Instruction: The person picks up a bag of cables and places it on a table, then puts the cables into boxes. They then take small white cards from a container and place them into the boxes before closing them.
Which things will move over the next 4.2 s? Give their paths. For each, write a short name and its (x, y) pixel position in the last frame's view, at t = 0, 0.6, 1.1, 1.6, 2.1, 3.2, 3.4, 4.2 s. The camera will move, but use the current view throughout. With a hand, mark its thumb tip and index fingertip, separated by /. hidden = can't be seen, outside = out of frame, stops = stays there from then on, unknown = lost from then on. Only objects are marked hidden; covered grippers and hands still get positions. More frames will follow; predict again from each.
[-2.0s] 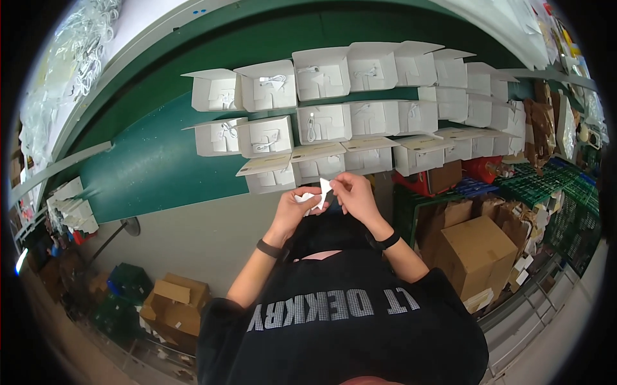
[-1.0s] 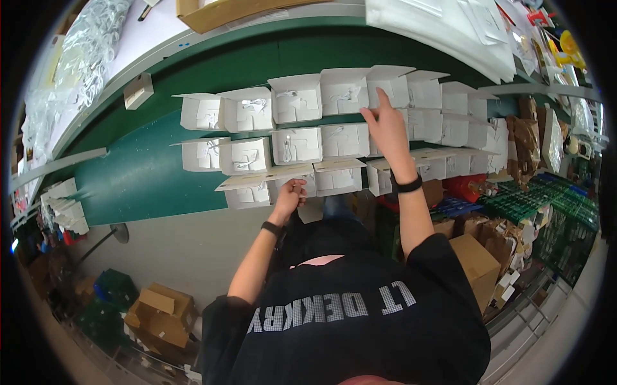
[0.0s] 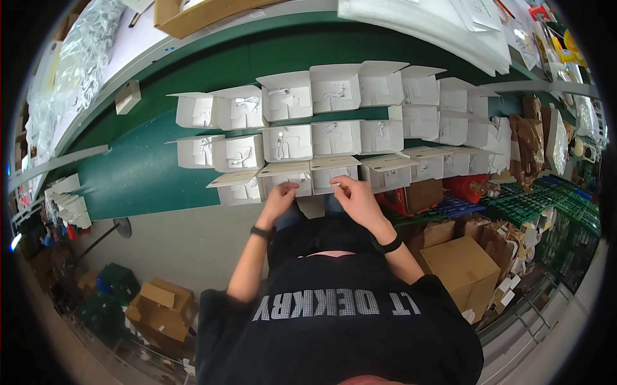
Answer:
bunch of small white triangular cards: hidden (315, 170) (330, 202) (313, 197) (318, 193) (358, 158) (369, 168) (363, 194)
small white triangular card: hidden (336, 161) (342, 139) stops
left hand: (294, 191)/(297, 187) (330, 163)/(330, 152) (337, 200)/(340, 199) (321, 196)/(324, 194) (323, 195)/(320, 188) (367, 153)/(366, 151) (376, 163)/(376, 163) (372, 191)/(372, 192)
right hand: (335, 188)/(334, 182) (346, 160)/(345, 164) (344, 206)/(344, 206) (330, 196)/(332, 194) (338, 192)/(336, 183) (397, 104)/(396, 105) (385, 155)/(383, 161) (391, 184)/(388, 184)

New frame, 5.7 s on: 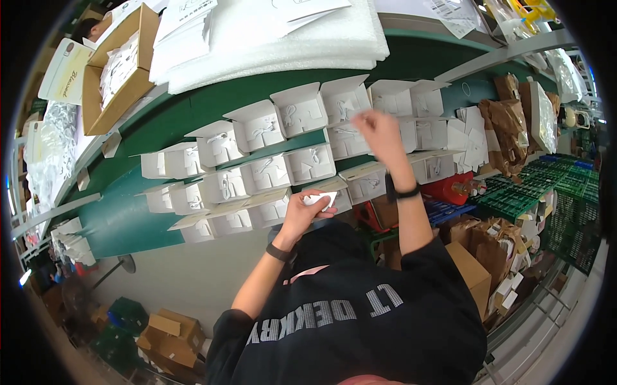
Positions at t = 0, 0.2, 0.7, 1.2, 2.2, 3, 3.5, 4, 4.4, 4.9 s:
bunch of small white triangular cards: (320, 199) (325, 196) (331, 201) (345, 216) (374, 175) (390, 204) (411, 180) (400, 175) (406, 176) (404, 189)
left hand: (327, 198)/(330, 197) (333, 193)/(336, 192) (339, 197)/(344, 199) (353, 214)/(356, 215) (389, 172)/(390, 172) (398, 199)/(400, 203) (420, 176)/(420, 178) (408, 174)/(407, 176) (414, 172)/(415, 174) (414, 173)/(416, 182)
right hand: (352, 124)/(359, 122) (340, 184)/(341, 187) (358, 193)/(357, 192) (382, 196)/(382, 197) (404, 155)/(400, 158) (414, 189)/(415, 186) (431, 168)/(427, 171) (421, 166)/(416, 171) (446, 157)/(444, 154) (443, 170)/(436, 171)

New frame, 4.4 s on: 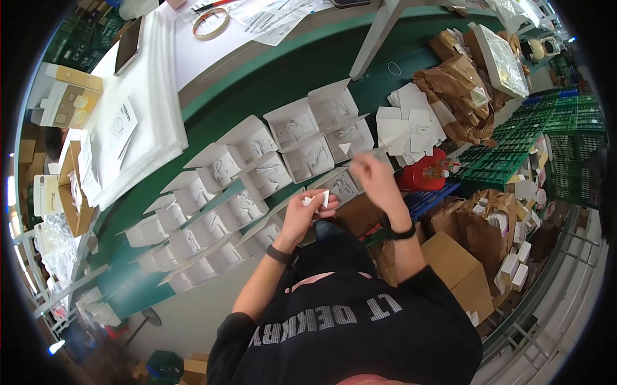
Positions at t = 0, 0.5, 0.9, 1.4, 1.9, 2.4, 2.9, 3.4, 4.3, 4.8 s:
bunch of small white triangular cards: (316, 199) (315, 214) hidden hidden hidden hidden hidden hidden hidden hidden
stack of white instruction leaflets: (121, 130) (121, 130) (121, 130) (121, 130) (137, 140) (229, 170) (286, 186) (293, 176) (301, 195) (299, 202)
white instruction leaflet: hidden hidden hidden hidden hidden hidden (341, 118) (327, 110) stops
white instruction leaflet: hidden hidden hidden hidden hidden hidden hidden (326, 173) (353, 132) (351, 136)
left hand: (322, 192)/(329, 192) (320, 195)/(329, 201) (76, 226)/(87, 225) (92, 147)/(78, 128) (145, 154)/(134, 115) (232, 179)/(237, 160) (289, 193)/(287, 178) (299, 182)/(299, 170) (302, 202)/(299, 189) (301, 205)/(299, 194)
right hand: (357, 163)/(358, 159) (372, 173)/(367, 176) (405, 171)/(412, 157) (425, 170)/(430, 152) (282, 188)/(269, 167) (274, 176)/(271, 164) (350, 112)/(351, 111) (335, 174)/(339, 176) (353, 138)/(354, 134) (344, 138)/(348, 135)

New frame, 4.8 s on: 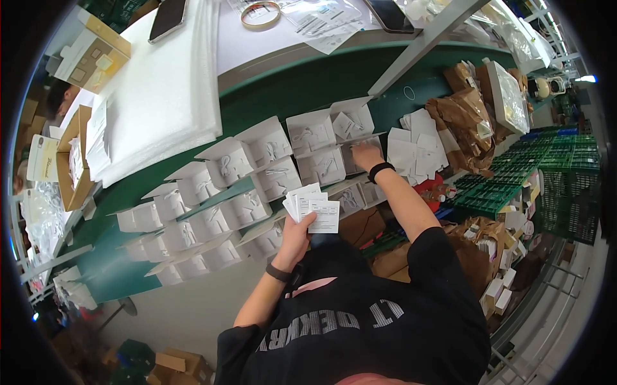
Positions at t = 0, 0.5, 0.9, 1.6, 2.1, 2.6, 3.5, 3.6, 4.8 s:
stack of white instruction leaflets: (311, 209) (315, 210) (315, 207) (294, 217) (292, 205) (283, 207) (238, 207) (238, 208) (274, 235)
white instruction leaflet: hidden hidden (401, 198) (374, 193) (374, 193) (374, 193) hidden hidden hidden
left hand: (313, 212)/(311, 201) (318, 214)/(318, 203) (314, 212)/(317, 201) (302, 224)/(304, 214) (300, 214)/(301, 203) (287, 213)/(283, 199) (244, 211)/(238, 201) (243, 211)/(238, 201) (274, 237)/(273, 227)
right hand: (355, 154)/(358, 151) (366, 146)/(371, 147) (408, 195)/(408, 198) (346, 220)/(350, 218) (328, 210)/(332, 208) (308, 212)/(313, 205) (266, 159)/(273, 155) (265, 165)/(272, 159) (295, 237)/(302, 234)

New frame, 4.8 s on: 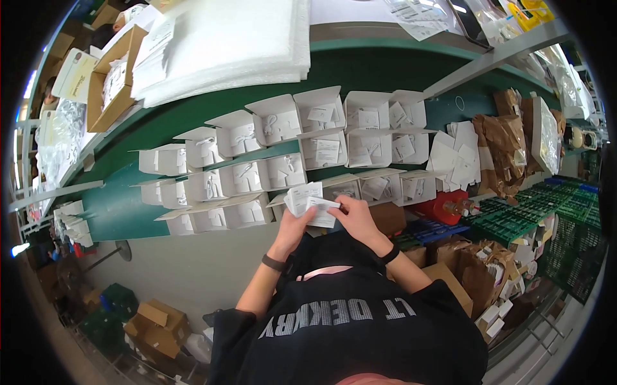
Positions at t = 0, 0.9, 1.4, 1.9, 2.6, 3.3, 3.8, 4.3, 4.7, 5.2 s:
stack of white instruction leaflets: (308, 204) (276, 225) (230, 225) (236, 220) (235, 198) (228, 183) (201, 185) (195, 199) (213, 220) (199, 214)
white instruction leaflet: hidden hidden hidden hidden hidden hidden hidden hidden (212, 221) (242, 221)
left hand: (308, 206)/(309, 196) (278, 231)/(281, 223) (231, 228)/(234, 220) (238, 227)/(239, 216) (235, 201)/(237, 193) (233, 187)/(232, 178) (204, 188)/(205, 179) (196, 202)/(203, 194) (214, 224)/(220, 218) (201, 217)/(207, 213)
right hand: (331, 211)/(338, 209) (290, 234)/(295, 233) (299, 203)/(301, 197) (307, 168)/(304, 160) (283, 175)/(286, 170) (272, 136)/(280, 125) (235, 153)/(244, 154) (226, 194)/(233, 190) (222, 229)/(228, 225) (249, 223)/(252, 221)

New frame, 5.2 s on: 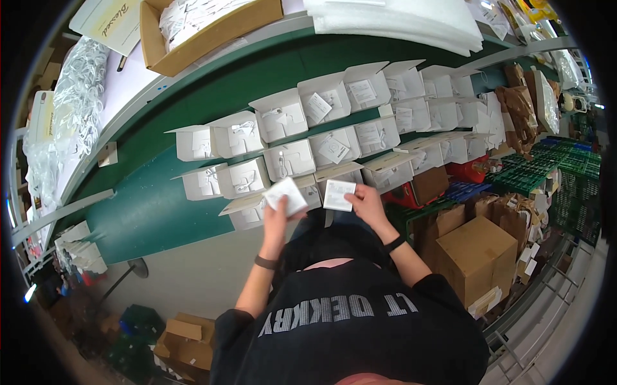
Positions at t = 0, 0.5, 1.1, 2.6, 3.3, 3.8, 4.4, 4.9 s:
stack of white instruction leaflets: (285, 196) (294, 214) hidden hidden hidden hidden hidden hidden
small stack of white leaflets: hidden hidden hidden (255, 183) (216, 212) (244, 227) (221, 222) (200, 189)
left hand: (291, 200)/(292, 194) (297, 217)/(298, 211) (282, 174)/(279, 170) (247, 184)/(261, 165) (214, 213)/(213, 202) (242, 225)/(241, 221) (215, 219)/(219, 219) (206, 195)/(197, 190)
right hand: (344, 196)/(345, 194) (314, 214)/(315, 207) (355, 172)/(350, 155) (285, 129)/(288, 129) (230, 147)/(238, 142) (236, 175)/(237, 164) outside outside

